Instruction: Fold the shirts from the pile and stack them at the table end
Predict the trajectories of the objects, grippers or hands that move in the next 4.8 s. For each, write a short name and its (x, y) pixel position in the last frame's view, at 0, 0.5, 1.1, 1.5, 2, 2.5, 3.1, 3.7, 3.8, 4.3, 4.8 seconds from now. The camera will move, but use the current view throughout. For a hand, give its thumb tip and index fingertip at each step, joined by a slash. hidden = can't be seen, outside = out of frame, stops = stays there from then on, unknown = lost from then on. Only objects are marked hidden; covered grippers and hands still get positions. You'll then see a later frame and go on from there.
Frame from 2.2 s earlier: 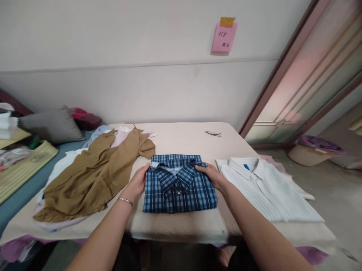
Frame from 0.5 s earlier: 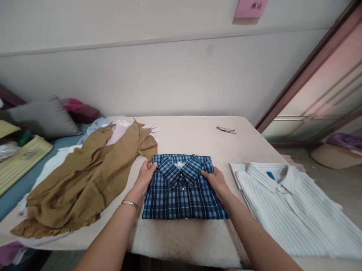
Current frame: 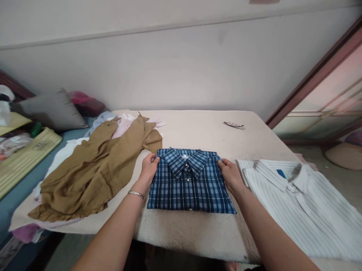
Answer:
left hand: (162, 158)/(159, 160) (163, 156)/(162, 155) (158, 162)/(155, 162) (159, 174)/(153, 175) (159, 162)/(157, 165) (157, 161)/(156, 160) (148, 161)/(148, 161) (153, 171)/(154, 173) (152, 171)/(154, 173) (156, 170)/(155, 171) (153, 171)/(153, 172)
right hand: (216, 161)/(214, 166) (217, 159)/(215, 164) (215, 159)/(213, 165) (216, 171)/(219, 179) (213, 160)/(216, 166) (213, 161)/(216, 158) (204, 166)/(211, 158) (202, 170)/(209, 162) stops

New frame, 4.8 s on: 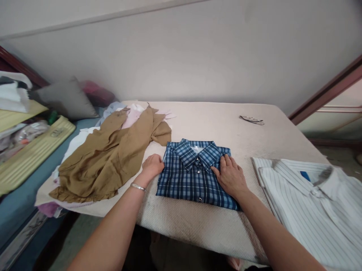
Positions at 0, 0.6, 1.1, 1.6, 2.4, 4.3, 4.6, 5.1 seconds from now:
blue plaid shirt: (198, 173) (198, 172) (198, 172) (197, 172) (196, 172) (349, 218) outside outside
left hand: (161, 163)/(161, 163) (166, 152)/(165, 152) (177, 156)/(176, 155) (183, 165)/(178, 155) (169, 162)/(165, 163) (293, 186)/(274, 169) (345, 204)/(323, 176) (316, 201)/(302, 177)
right hand: (213, 166)/(221, 156) (214, 165)/(221, 156) (213, 164)/(220, 152) (199, 176)/(201, 159) (226, 169)/(229, 172) outside outside outside

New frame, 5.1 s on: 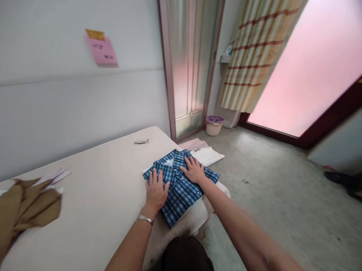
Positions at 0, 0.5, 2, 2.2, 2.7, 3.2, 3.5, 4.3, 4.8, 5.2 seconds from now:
blue plaid shirt: (179, 181) outside stops
brown blouse: (24, 211) (24, 211) hidden outside outside outside outside outside outside outside
left hand: (167, 183)/(160, 172) (68, 248)/(73, 242) unknown
right hand: (180, 166)/(185, 157) (97, 268)/(113, 252) outside outside (82, 270)/outside (82, 268)/(91, 269) (76, 264)/(69, 250) (88, 254)/(81, 255) (92, 253)/(83, 256) (92, 254)/(83, 258)

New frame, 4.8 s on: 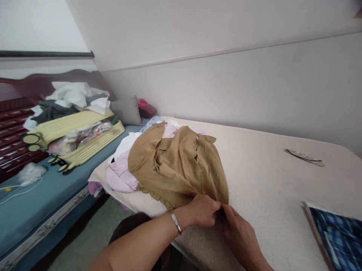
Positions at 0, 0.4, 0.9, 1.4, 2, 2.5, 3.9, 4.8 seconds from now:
left hand: (215, 215)/(216, 213) (216, 215)/(215, 214) (215, 216)/(216, 215) (213, 214)/(216, 215) (213, 214)/(217, 214) (217, 202)/(216, 204) (219, 210)/(220, 211) (218, 211)/(219, 214)
right hand: (228, 218)/(218, 209) (228, 218)/(218, 211) (227, 218)/(219, 214) (229, 220)/(220, 215) (229, 219)/(220, 216) (232, 203)/(237, 216) (219, 220)/(215, 213) (219, 221)/(216, 215)

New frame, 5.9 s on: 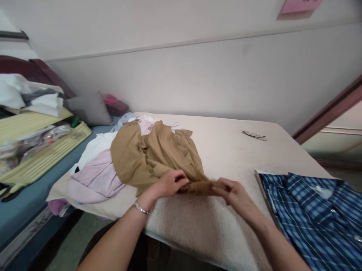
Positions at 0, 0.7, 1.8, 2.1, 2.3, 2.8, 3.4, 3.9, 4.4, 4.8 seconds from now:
brown blouse: (157, 158) (172, 156) (173, 165) (172, 165) (172, 165) (173, 164) (173, 165) (166, 210) hidden (199, 191)
left hand: (187, 181)/(185, 184) (157, 184)/(163, 179) (157, 174)/(155, 177) (156, 170)/(158, 172) (159, 174)/(160, 175) (160, 175)/(159, 178) (163, 181)/(159, 182) (112, 232)/(121, 229) unknown
right hand: (213, 190)/(217, 195) (237, 175)/(243, 183) (238, 181)/(245, 191) (237, 180)/(244, 191) (237, 180)/(244, 191) (237, 180)/(245, 191) (231, 198)/(235, 201) outside unknown

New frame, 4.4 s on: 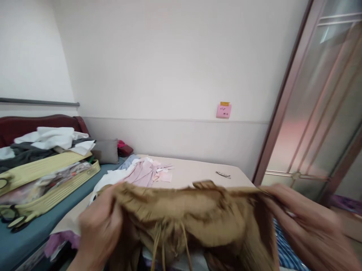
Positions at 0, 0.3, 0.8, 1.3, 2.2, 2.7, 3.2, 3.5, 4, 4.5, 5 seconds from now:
brown blouse: (189, 224) (185, 181) (188, 171) (186, 197) (189, 203) stops
left hand: (124, 191)/(130, 180) (155, 133)/(157, 134) (154, 179)/(159, 175) (160, 220)/(165, 219) (160, 200)/(158, 201) (164, 191)/(164, 195) (160, 187)/(162, 187) (158, 184)/(158, 186) (161, 188)/(158, 190) (155, 184)/(151, 188) (160, 187)/(159, 190)
right hand: (252, 191)/(246, 191) (233, 135)/(231, 141) (235, 186)/(229, 185) (238, 226)/(234, 230) (176, 230)/(174, 222) (172, 227)/(173, 227) (174, 233)/(172, 224) (174, 232)/(172, 225) (171, 233)/(172, 224) (173, 231)/(176, 228) (173, 233)/(177, 231)

